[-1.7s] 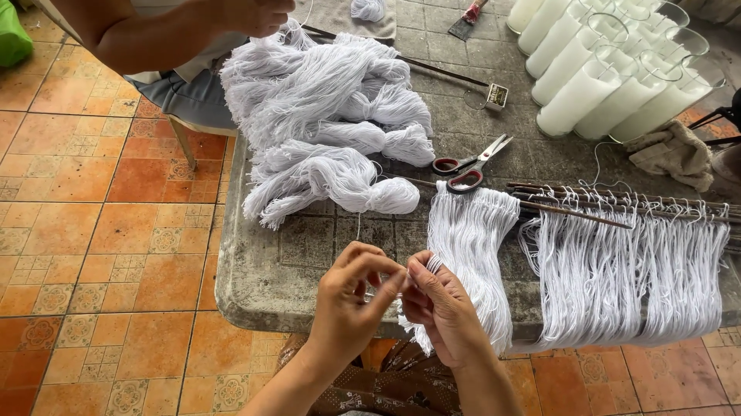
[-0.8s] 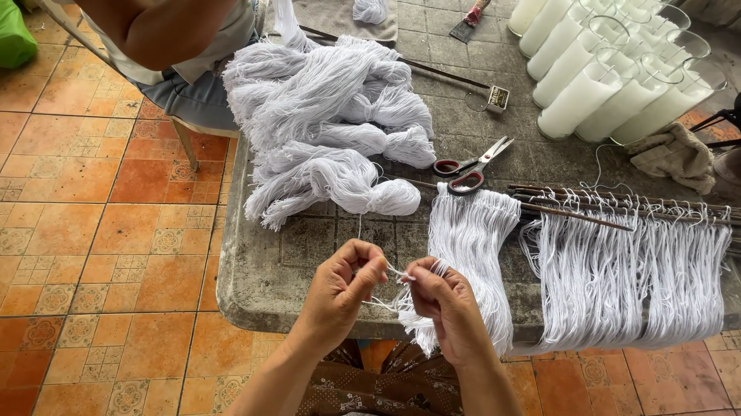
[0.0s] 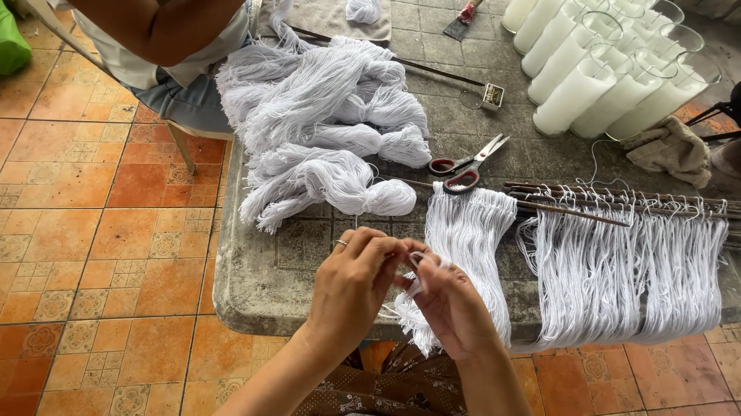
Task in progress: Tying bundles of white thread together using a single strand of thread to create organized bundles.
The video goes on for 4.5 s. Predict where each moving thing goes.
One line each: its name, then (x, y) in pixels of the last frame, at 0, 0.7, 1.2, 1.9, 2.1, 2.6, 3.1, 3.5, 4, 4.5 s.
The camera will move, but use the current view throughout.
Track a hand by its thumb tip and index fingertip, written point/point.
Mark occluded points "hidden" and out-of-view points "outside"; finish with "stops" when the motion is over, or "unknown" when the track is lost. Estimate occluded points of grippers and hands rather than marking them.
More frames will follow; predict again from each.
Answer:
bunch of looped white threads: (424, 268) (437, 272) (430, 265) (448, 214) (445, 212) (452, 216) (496, 245) (523, 248) (551, 250) (434, 255)
white thread strand: hidden hidden hidden hidden hidden (417, 213) (412, 228) (420, 243) (429, 259) (356, 263)
left hand: (401, 258)/(398, 247) (419, 277)/(410, 273) (349, 245)/(359, 243) (372, 215)/(376, 194) (374, 216)/(379, 194) (379, 216)/(384, 200) (377, 208)/(375, 191) (388, 206)/(385, 186) (353, 265)/(370, 257) (311, 261)/(312, 258)
right hand: (419, 272)/(405, 257) (460, 252)/(422, 229) (574, 243)/(569, 241) (417, 223)/(421, 214) (414, 215)/(418, 212) (419, 214)/(423, 214) (466, 258)/(463, 261) (465, 307)/(468, 311) (506, 250)/(519, 249) (400, 265)/(402, 258)

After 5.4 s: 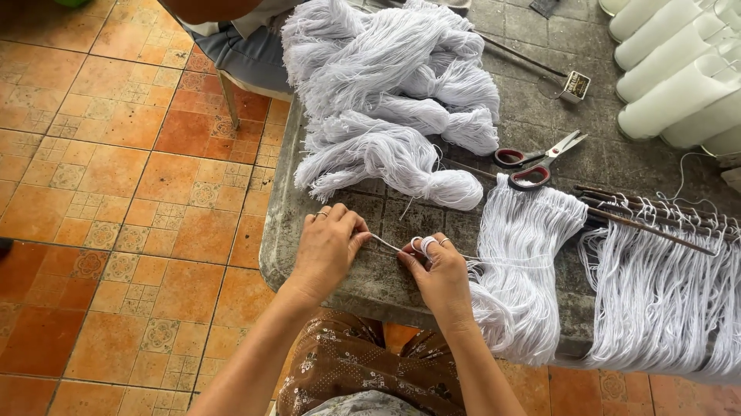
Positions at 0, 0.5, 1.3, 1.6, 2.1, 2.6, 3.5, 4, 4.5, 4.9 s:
bunch of looped white threads: (430, 245) (455, 246) (633, 291) (493, 271) (527, 307) (527, 290) (507, 279) (503, 275) (487, 280) (493, 284)
white thread strand: (387, 244) (412, 251) (488, 261) (460, 266) (410, 286) (425, 296) (465, 287) (470, 281) (449, 293) (454, 289)
left hand: (370, 238)/(361, 235) (393, 249)/(382, 246) (412, 249)/(409, 239) (446, 275)/(460, 255) (452, 294)/(461, 289) (476, 304)/(470, 287) (461, 284)/(453, 285) (467, 290)/(480, 273) (449, 272)/(441, 273) (445, 263)/(439, 257)
right hand: (399, 255)/(405, 252) (444, 243)/(421, 237) (601, 264)/(622, 252) (450, 281)/(458, 282) (471, 318)/(471, 313) (486, 298)/(484, 295) (475, 286)/(486, 281) (477, 279)/(484, 277) (463, 282)/(454, 283) (461, 288)/(462, 285)

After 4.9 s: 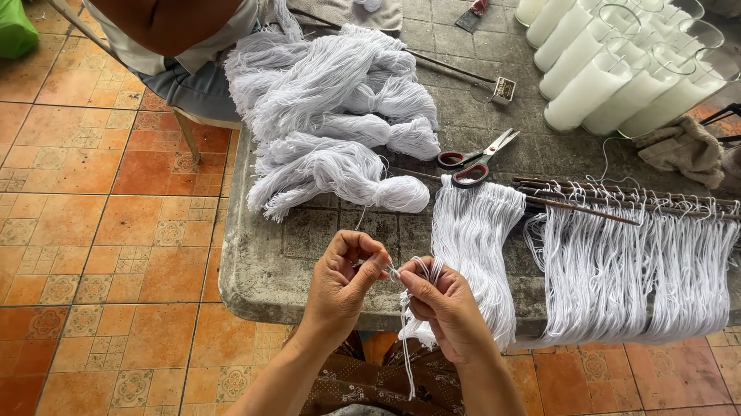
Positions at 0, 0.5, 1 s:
white thread strand: (397, 280) (390, 264) (409, 273)
left hand: (384, 256)/(378, 251) (370, 249)/(363, 245) (401, 280)/(399, 280)
right hand: (405, 278)/(407, 276) (409, 275)/(411, 279) (420, 282)/(401, 274)

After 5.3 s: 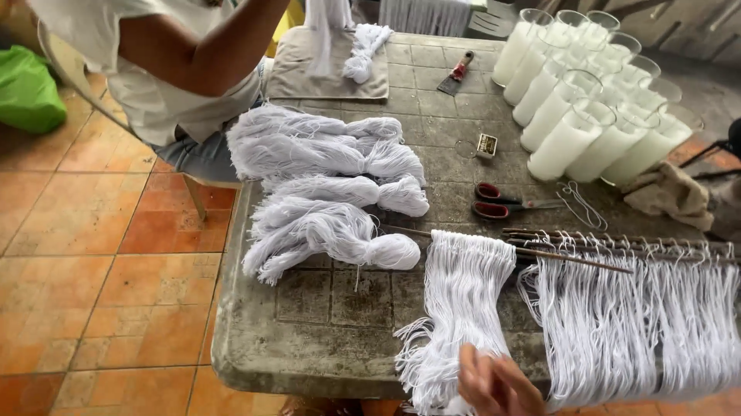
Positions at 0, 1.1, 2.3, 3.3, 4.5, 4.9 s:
bunch of looped white threads: hidden (440, 408) (403, 339) (320, 347) (384, 346) (409, 364)
white thread strand: hidden (361, 304) (319, 331) (284, 356) (338, 355) (282, 385)
left hand: (441, 401)/outside (339, 272)/(337, 249) (274, 323)/(276, 314) (283, 359)/(275, 359) (331, 380)/(342, 380) (335, 368)/(341, 365)
right hand: (500, 367)/(485, 395) (395, 343)/(419, 355) (393, 344)/(382, 325) (282, 368)/(279, 361) (344, 356)/(338, 340) (360, 376)/(357, 358)

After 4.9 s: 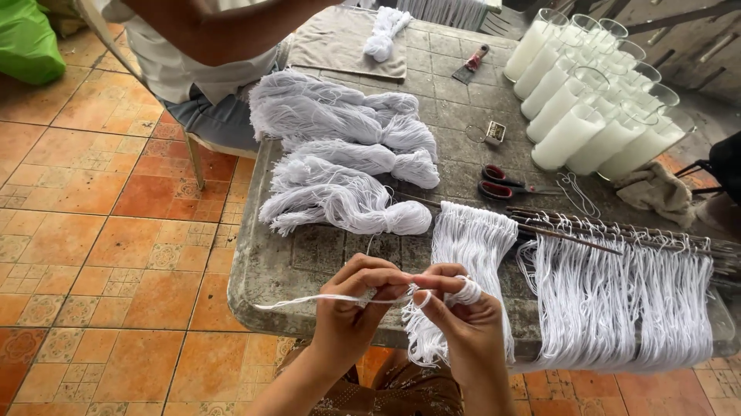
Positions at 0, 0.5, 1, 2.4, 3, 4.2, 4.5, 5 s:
bunch of looped white threads: (465, 291) (464, 292) (451, 294) (457, 296) (431, 288) (473, 249) (455, 249) (429, 238)
white thread strand: (347, 298) (423, 289) (416, 289) (407, 289) (413, 299) hidden hidden hidden
left hand: (400, 285)/(407, 282) (426, 300)/(413, 300) (411, 294)/(410, 286) (398, 282)/(396, 290) (407, 282)/(408, 269) (384, 233)/(387, 208) (377, 236)/(389, 222) (376, 234)/(385, 223)
right hand: (417, 300)/(415, 284) (422, 293)/(420, 286) (418, 299)/(415, 300) (423, 297)/(414, 295) (431, 298)/(429, 318) (448, 243)/(443, 243) (422, 253)/(430, 249) (398, 231)/(405, 235)

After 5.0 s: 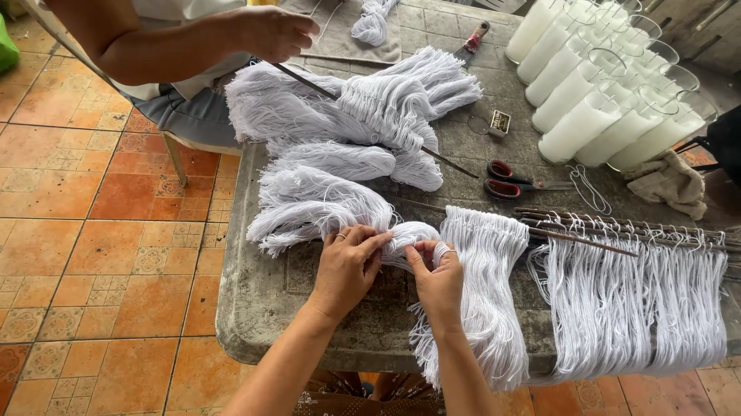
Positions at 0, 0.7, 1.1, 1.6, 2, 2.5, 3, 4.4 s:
bunch of looped white threads: (440, 254) (539, 386) (525, 280) (381, 304) (362, 304) (397, 332) (513, 324) (473, 342)
white thread strand: hidden hidden (413, 296) (332, 312) (320, 311) (358, 336) (416, 317) (423, 359)
left hand: (380, 252)/(390, 240) (411, 257)/(415, 228) (338, 309)/(357, 295) (306, 308)/(300, 299) (299, 307)/(291, 306) (341, 341)/(354, 269) (366, 331)/(370, 327) (432, 389)/(413, 375)
right hand: (405, 248)/(413, 251) (529, 351)/(529, 385) (489, 288)/(500, 293) (353, 329)/(358, 316) (335, 321)/(343, 316) (347, 344)/(349, 331) (471, 307)/(494, 305) (428, 354)/(428, 343)

